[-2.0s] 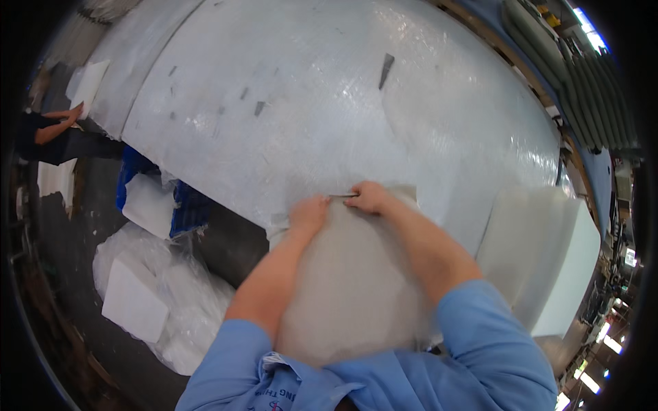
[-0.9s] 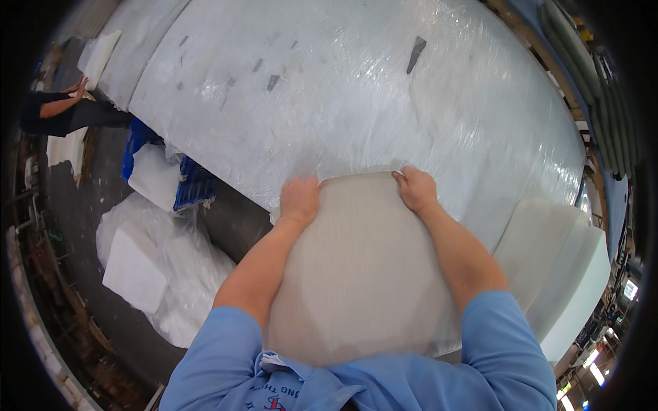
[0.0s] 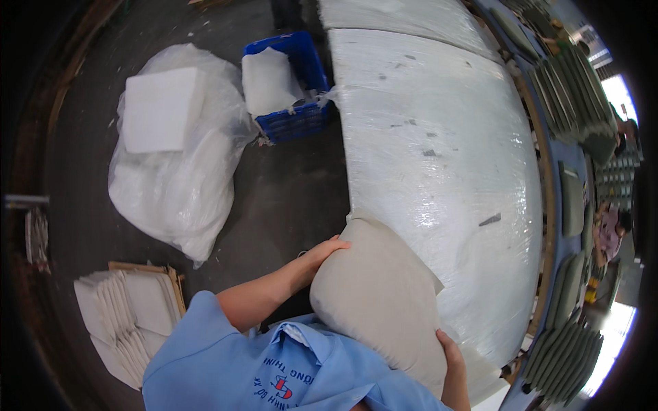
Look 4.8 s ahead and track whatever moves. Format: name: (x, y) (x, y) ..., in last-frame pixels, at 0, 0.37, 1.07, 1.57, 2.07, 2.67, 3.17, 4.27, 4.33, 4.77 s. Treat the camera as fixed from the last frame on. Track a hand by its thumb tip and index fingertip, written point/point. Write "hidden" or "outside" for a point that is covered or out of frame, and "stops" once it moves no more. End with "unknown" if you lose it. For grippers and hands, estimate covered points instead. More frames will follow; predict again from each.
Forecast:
beige fabric-covered cushion: (380, 298) (398, 280) (384, 254) (395, 241) (390, 240) (390, 242) (393, 238) (398, 240) (397, 239) (405, 244)
left hand: (353, 246)/(352, 238) (336, 258)/(336, 244) (347, 245)/(342, 244) (329, 256)/(319, 237) (334, 240)/(329, 230) (331, 244)/(333, 246) (332, 240)/(338, 238) (330, 245)/(338, 238) (330, 243)/(338, 237) (335, 236)/(343, 233)
right hand: (441, 328)/(431, 327) (477, 277)/(467, 284) (412, 219)/(410, 208) (338, 230)/(340, 226) (334, 216)/(341, 219) (321, 228)/(342, 225) (320, 232)/(338, 224) (327, 229)/(334, 227) (328, 228)/(333, 227) (329, 223)/(332, 224)

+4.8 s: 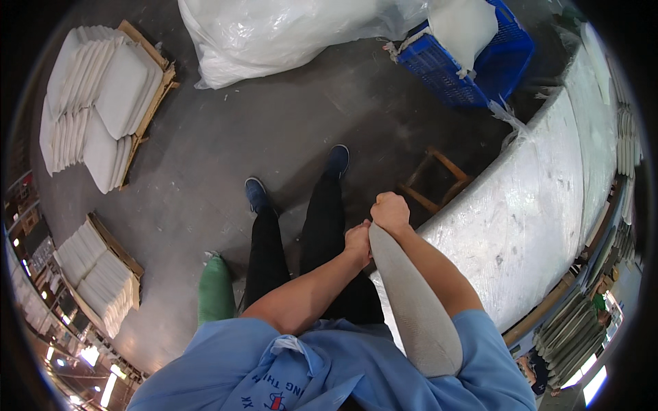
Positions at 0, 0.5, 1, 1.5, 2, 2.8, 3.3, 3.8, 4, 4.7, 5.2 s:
beige fabric-covered cushion: (413, 302) (392, 310) (386, 319) (362, 316) (353, 307) (374, 346) (367, 351) (372, 369) (409, 394) (419, 362) (425, 344)
left hand: (369, 218)/(376, 222) (370, 212)/(370, 215) (403, 278)/(410, 295) (371, 215)/(377, 222) (379, 220)/(381, 228) (379, 297)/(373, 255) (348, 308)/(352, 265) (333, 253)/(335, 239) (331, 238)/(335, 225) (385, 365)/(440, 361) (385, 334)/(433, 315)
right hand: (378, 203)/(379, 205) (382, 204)/(381, 205) (379, 200)/(376, 198) (372, 203)/(370, 200) (371, 188)/(378, 192) (438, 396)/(446, 395) (359, 395)/(364, 380) (385, 407)/(396, 401) outside (407, 399)/(434, 387) (425, 297)/(428, 265)

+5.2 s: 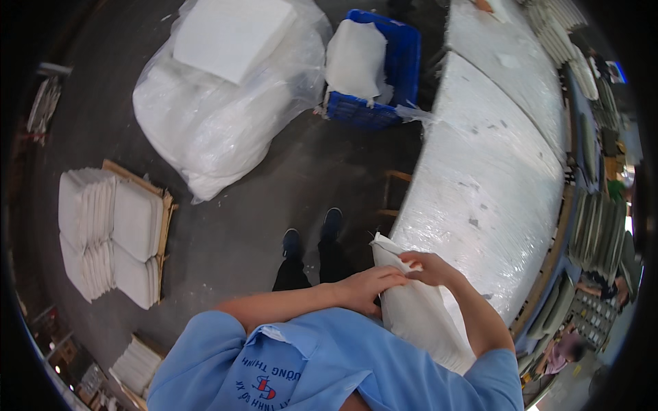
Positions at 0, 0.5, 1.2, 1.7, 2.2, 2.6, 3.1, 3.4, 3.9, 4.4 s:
beige fabric-covered cushion: (424, 308) (418, 284) (419, 277) (414, 283) (413, 286) (413, 282) (409, 285) (408, 291) (411, 284) (415, 290)
left hand: (383, 311)/(408, 283) (307, 276)/(298, 249) (302, 288)/(294, 269) (309, 283)/(304, 267) (364, 260)/(363, 238) (367, 254)/(366, 258) (366, 248)/(370, 249) (359, 255)/(363, 255) (359, 250)/(369, 248) (361, 253)/(376, 254)
right hand: (410, 277)/(401, 256) (393, 235)/(385, 233) (389, 224)/(390, 224) (387, 225)/(387, 226) (369, 233)/(372, 240) (360, 231)/(376, 240) (366, 231)/(382, 239) (353, 243)/(373, 249) (357, 236)/(375, 239) (361, 240)/(372, 241)

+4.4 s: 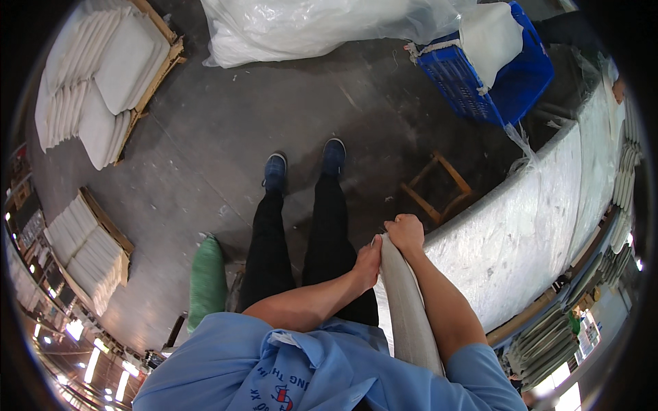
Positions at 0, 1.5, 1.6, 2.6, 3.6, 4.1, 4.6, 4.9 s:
beige fabric-covered cushion: (409, 308) (380, 307) (377, 307) (395, 319) (367, 328) (406, 384) (431, 351) (431, 366)
left hand: (377, 233)/(389, 241) (382, 223)/(391, 234) (383, 222)/(395, 234) (399, 248)/(382, 233) (315, 308)/(330, 277) (269, 198)/(287, 169) (303, 307)/(330, 274) (360, 359)/(419, 348)
right hand: (386, 219)/(396, 227) (392, 212)/(391, 214) (393, 212)/(392, 214) (449, 338)/(454, 328) (354, 368)/(359, 359) outside/(430, 407) (435, 388)/(465, 382) (421, 386)/(456, 376)

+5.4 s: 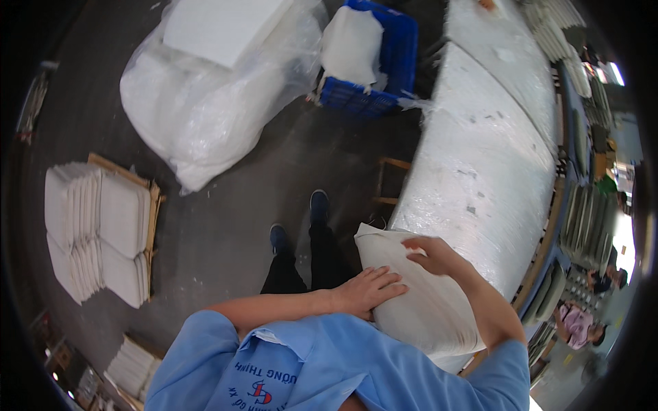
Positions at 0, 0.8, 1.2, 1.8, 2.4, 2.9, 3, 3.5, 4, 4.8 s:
beige fabric-covered cushion: (422, 293) (412, 277) (410, 273) (411, 276) (403, 287) (392, 296) (398, 296) (415, 288) (415, 283) (407, 287)
left hand: (371, 314)/(407, 286) (375, 251)/(377, 238) (356, 242)/(361, 238) (356, 238)/(368, 239) (353, 241)/(366, 240) (358, 249)/(367, 244) (358, 248)/(367, 243) (355, 245)/(367, 241) (353, 245)/(360, 242) (355, 231)/(365, 230)
right hand: (409, 258)/(405, 243) (364, 217)/(370, 221) (350, 227)/(369, 217) (351, 225)/(366, 222) (349, 226)/(358, 229) (342, 237)/(353, 232) (345, 238)/(355, 231) (348, 233)/(362, 228) (349, 228)/(366, 226) (357, 223)/(357, 223)

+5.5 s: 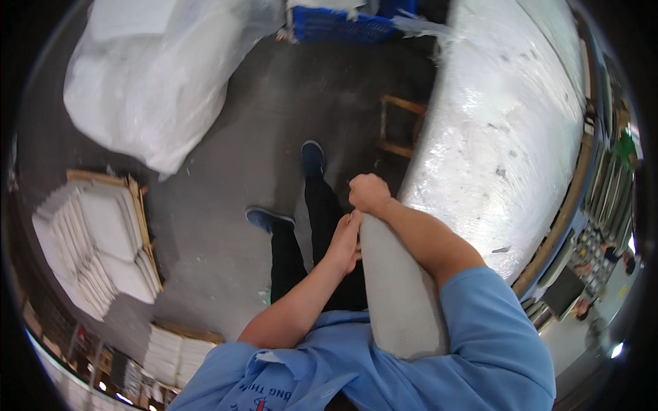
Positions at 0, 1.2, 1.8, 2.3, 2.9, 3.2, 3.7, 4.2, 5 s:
beige fabric-covered cushion: (399, 290) (453, 305) (442, 321) (416, 350) (370, 295) (366, 284) (362, 290) (361, 276) (369, 274)
left hand: (361, 212)/(364, 214) (403, 241)/(414, 246) (407, 315)/(410, 291) (399, 334)/(401, 322) (397, 245)/(382, 217) (404, 235)/(389, 211) (418, 263)/(425, 248) (415, 260)/(407, 249) (421, 250)/(418, 242)
right hand: (354, 193)/(353, 191) (514, 334)/(508, 318) (487, 324)/(486, 309) (433, 362)/(425, 356) (420, 285)/(420, 275) (413, 270)/(415, 262) (422, 269)/(420, 268) (418, 260)/(406, 261) (425, 257)/(417, 255)

